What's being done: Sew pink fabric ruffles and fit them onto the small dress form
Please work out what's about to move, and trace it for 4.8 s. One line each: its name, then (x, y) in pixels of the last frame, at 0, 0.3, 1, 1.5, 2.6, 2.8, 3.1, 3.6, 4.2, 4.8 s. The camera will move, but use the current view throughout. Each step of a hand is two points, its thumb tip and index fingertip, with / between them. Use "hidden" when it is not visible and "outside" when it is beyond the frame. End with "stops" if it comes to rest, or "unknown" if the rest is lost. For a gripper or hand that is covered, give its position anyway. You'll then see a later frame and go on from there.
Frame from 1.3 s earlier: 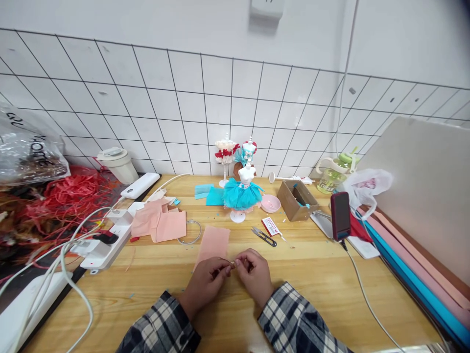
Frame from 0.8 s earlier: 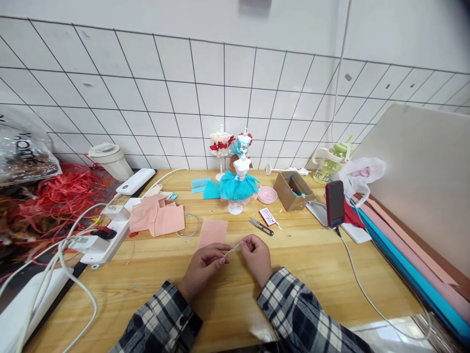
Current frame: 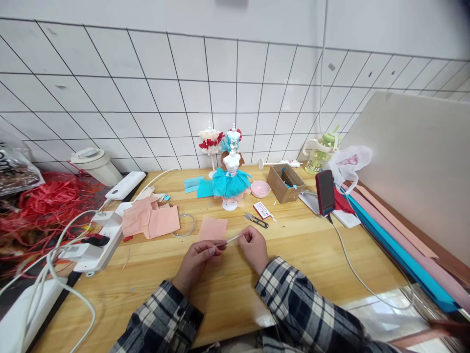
white tape backing strip: (233, 238) (234, 236) (291, 164) hidden hidden hidden hidden hidden hidden hidden
left hand: (216, 251)/(219, 255) (213, 248)/(214, 251) (212, 249)/(214, 253) (214, 252)/(216, 255) (221, 255)/(225, 258) (218, 246)/(215, 251) (226, 250)/(225, 242) (221, 248)/(223, 258) (249, 264)/(248, 258) (269, 254)/(263, 241)
right hand: (241, 238)/(243, 242) (244, 235)/(244, 238) (295, 164)/(292, 166) (241, 236)/(235, 228) (233, 245)/(230, 247) (239, 238)/(235, 239) (232, 247)/(229, 246) (239, 239)/(235, 242) (270, 222)/(269, 221) (273, 226)/(270, 225)

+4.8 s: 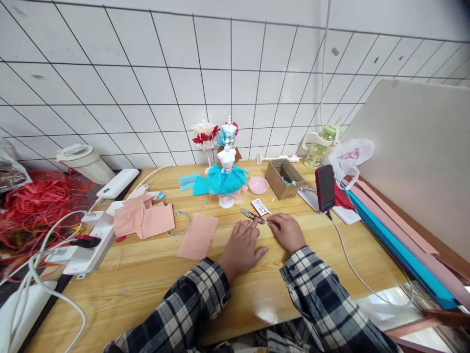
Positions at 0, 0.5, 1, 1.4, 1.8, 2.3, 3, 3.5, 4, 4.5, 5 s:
pink fabric piece: (198, 236) (198, 236) (208, 252) (211, 237) (213, 231) (211, 233) (213, 233) (216, 233) (215, 234) (214, 236) (214, 238)
left hand: (266, 251)/(260, 238) (242, 258)/(248, 252) (194, 259)/(205, 260) (192, 258)/(200, 254) (209, 258)/(212, 258) (213, 256)/(213, 259) (211, 255)/(214, 256) stops
right hand: (271, 223)/(268, 221) (269, 230)/(261, 224) (212, 255)/(205, 250) (220, 247)/(219, 233) (215, 257)/(218, 256) (220, 253)/(222, 254) (221, 252)/(223, 254) (221, 251)/(223, 254) (223, 251)/(224, 253) stops

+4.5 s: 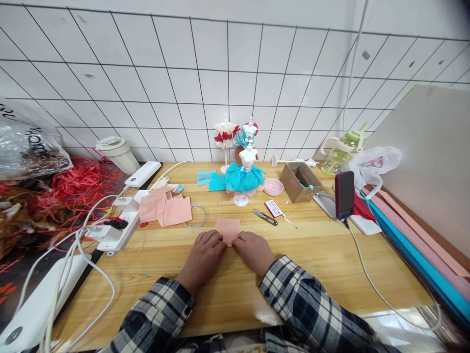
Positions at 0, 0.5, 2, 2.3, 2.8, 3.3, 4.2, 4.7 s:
pink fabric piece: (228, 230) (228, 232) (229, 237) (229, 241) (229, 243) stops
left hand: (224, 248)/(226, 249) (224, 248)/(226, 248) (224, 247)/(227, 247) (224, 248)/(225, 249) (223, 247)/(228, 245) (222, 247)/(228, 247) (230, 249)/(234, 237) (224, 246)/(231, 246)

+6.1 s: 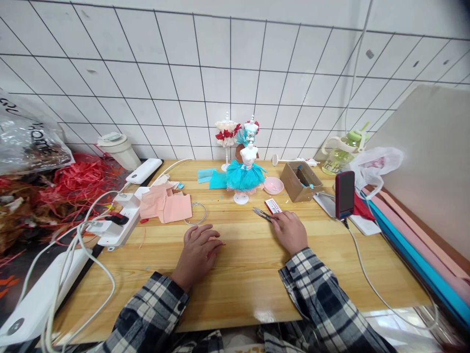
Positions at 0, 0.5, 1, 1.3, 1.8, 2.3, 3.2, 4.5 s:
pink fabric piece: (222, 244) (222, 247) (223, 249) (224, 250) (224, 222) (226, 216) (235, 228) (235, 229)
thin clear tape strip: hidden hidden hidden (273, 218) (233, 219) (232, 217) hidden hidden
left hand: (218, 244)/(224, 245) (220, 246)/(225, 248) (222, 248)/(226, 250) (221, 248)/(226, 250) (223, 221)/(224, 223) (226, 217)/(227, 218) (233, 228)/(236, 229) (233, 230)/(236, 231)
right hand: (271, 220)/(271, 219) (274, 218)/(274, 218) (278, 216)/(276, 217) (277, 216)/(275, 217) (240, 217)/(239, 217) (233, 228)/(237, 219) (233, 229)/(234, 222) (234, 231)/(235, 226)

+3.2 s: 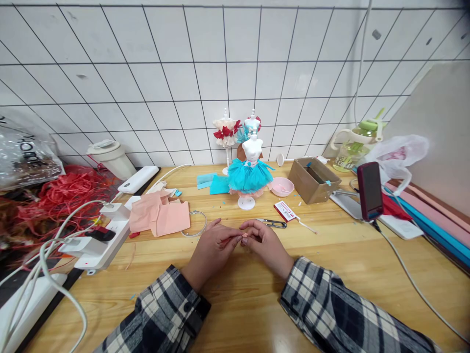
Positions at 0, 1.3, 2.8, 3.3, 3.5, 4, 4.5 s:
pink fabric piece: (242, 237) (242, 239) (236, 227) (243, 238) (244, 242) (240, 235) (243, 237)
left hand: (240, 237)/(244, 239) (240, 240)/(244, 241) (235, 226)/(235, 228) (240, 237)/(242, 240) (239, 242)/(243, 248) (236, 233)/(237, 237) (239, 237)/(240, 240)
right hand: (240, 239)/(240, 231) (241, 242)/(242, 235) (250, 225)/(241, 234) (242, 234)/(242, 235) (244, 235)/(246, 237) (244, 241)/(247, 248) (242, 234)/(243, 237)

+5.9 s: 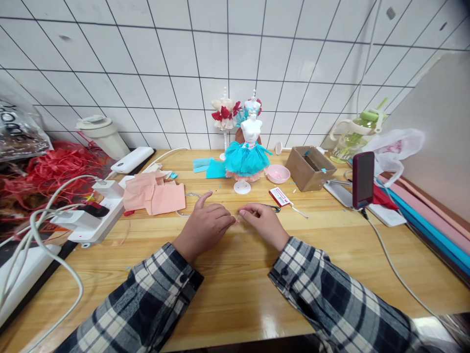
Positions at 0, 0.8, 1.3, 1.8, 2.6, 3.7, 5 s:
pink fabric piece: (237, 220) (235, 222) (224, 230) (222, 231) (230, 227) (234, 218) (229, 221)
left hand: (234, 220)/(235, 225) (235, 221)/(235, 225) (237, 214)/(239, 216) (237, 217)/(237, 220) (236, 213)/(233, 210) (229, 211)/(230, 212) (225, 208)/(222, 197)
right hand: (241, 212)/(238, 213) (237, 219)/(238, 222) (239, 217)/(236, 216) (236, 217)/(233, 212) (232, 220)/(233, 205) (241, 209)/(240, 210) (235, 214)/(235, 218)

